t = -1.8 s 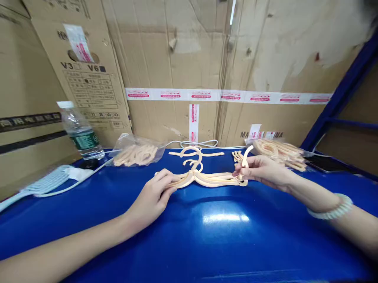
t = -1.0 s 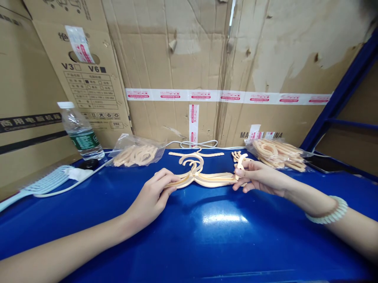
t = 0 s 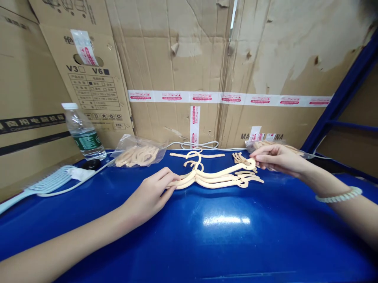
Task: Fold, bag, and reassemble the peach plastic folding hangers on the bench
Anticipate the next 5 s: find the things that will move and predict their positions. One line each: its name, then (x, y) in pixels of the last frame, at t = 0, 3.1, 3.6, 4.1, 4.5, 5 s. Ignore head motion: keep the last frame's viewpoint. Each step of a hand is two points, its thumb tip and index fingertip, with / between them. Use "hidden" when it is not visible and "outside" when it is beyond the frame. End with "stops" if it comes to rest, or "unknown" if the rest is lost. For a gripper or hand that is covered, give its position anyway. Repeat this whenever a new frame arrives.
peach folding hanger: (196, 172) (194, 185) stops
peach folding hanger: (197, 155) (199, 153) (199, 141) (191, 159) (189, 163) (189, 163)
peach hanger end hook: (250, 164) (248, 186) stops
left hand: (175, 183)/(182, 182) (189, 157)/(188, 153) (186, 150)/(185, 149) (174, 177)/(175, 177) (173, 181)/(174, 180) (173, 181)/(175, 179)

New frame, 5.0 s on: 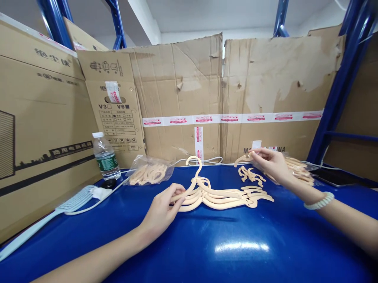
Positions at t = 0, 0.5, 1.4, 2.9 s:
peach folding hanger: (197, 178) (195, 178) (198, 189) (203, 202)
peach hanger end hook: (246, 158) (238, 166) (243, 176) (254, 200)
left hand: (183, 196)/(185, 194) (182, 195)/(185, 192) (181, 196)/(184, 196) (182, 211)/(188, 213)
right hand: (250, 154)/(247, 155) (237, 173)/(240, 172) (233, 191)/(240, 188) (253, 194)/(250, 193)

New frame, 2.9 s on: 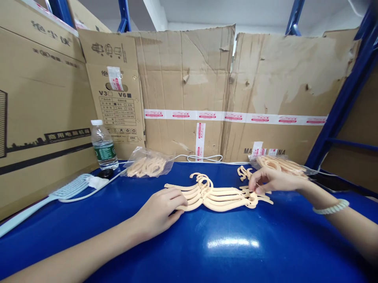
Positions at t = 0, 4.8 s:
peach folding hanger: (203, 199) (205, 187)

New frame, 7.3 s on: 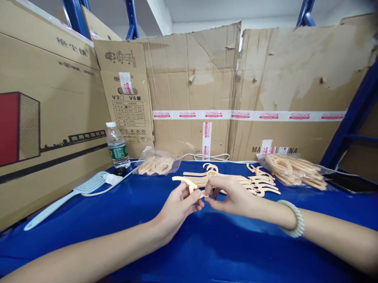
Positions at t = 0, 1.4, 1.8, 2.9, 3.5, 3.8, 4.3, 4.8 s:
peach folding hanger: hidden (228, 178) (228, 184) (226, 181) (227, 172) (221, 183) (219, 192) (215, 180)
peach hanger end hook: (263, 193) hidden hidden hidden hidden hidden (286, 205) (280, 201)
peach hanger end hook: (190, 185) (172, 177) (175, 181) (174, 182) (167, 182) (173, 195) (169, 202) (173, 190)
left hand: (206, 190)/(200, 191) (187, 184)/(179, 183) (187, 189)/(183, 186) (185, 192)/(180, 191) (185, 184)/(181, 184) (208, 253)/(214, 251) (206, 246)/(213, 211) (207, 219)/(210, 195)
right hand: (209, 197)/(208, 198) (239, 186)/(238, 185) (240, 187)/(239, 187) (240, 190)/(238, 191) (236, 190)/(237, 190) (235, 196)/(235, 196) (233, 205)/(225, 190) (227, 193)/(222, 181)

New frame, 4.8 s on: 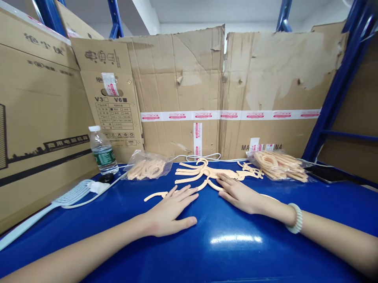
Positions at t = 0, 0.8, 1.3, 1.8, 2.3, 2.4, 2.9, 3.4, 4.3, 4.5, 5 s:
peach folding hanger: (203, 174) (203, 174) (203, 174) (203, 174) (203, 174) (203, 174) (203, 174) (205, 178) (221, 162) (220, 166) (215, 175)
peach folding hanger: (207, 181) (210, 186) (214, 187) (217, 191) (215, 191) (214, 191) (207, 192) stops
peach hanger end hook: (268, 197) (263, 194) (266, 193) (271, 196) (269, 196) (266, 195) (259, 197) stops
peach hanger end hook: (162, 195) (164, 197) (166, 196) (168, 198) (166, 205) (166, 207) (164, 214) stops
peach hanger end hook: hidden hidden hidden hidden (241, 158) (234, 163) (196, 199) (181, 196) (163, 181) stops
left hand: (198, 221)/(201, 196) (195, 233)/(204, 200) (196, 236)/(207, 203) (194, 242)/(209, 207) (180, 206)/(185, 200) (179, 205)/(182, 202) (208, 213)/(206, 211) (200, 199)/(190, 206) (178, 181)/(174, 184) (178, 181)/(172, 185) (176, 185)/(169, 187)
right hand: (218, 193)/(214, 181) (248, 167)/(242, 169) (245, 168)/(238, 170) (243, 166)/(243, 173) (245, 155)/(243, 153) (239, 160)/(237, 158) (209, 223)/(207, 219) (227, 180)/(224, 182) (236, 172)/(233, 172) (235, 175)/(233, 176) (236, 177)/(229, 176)

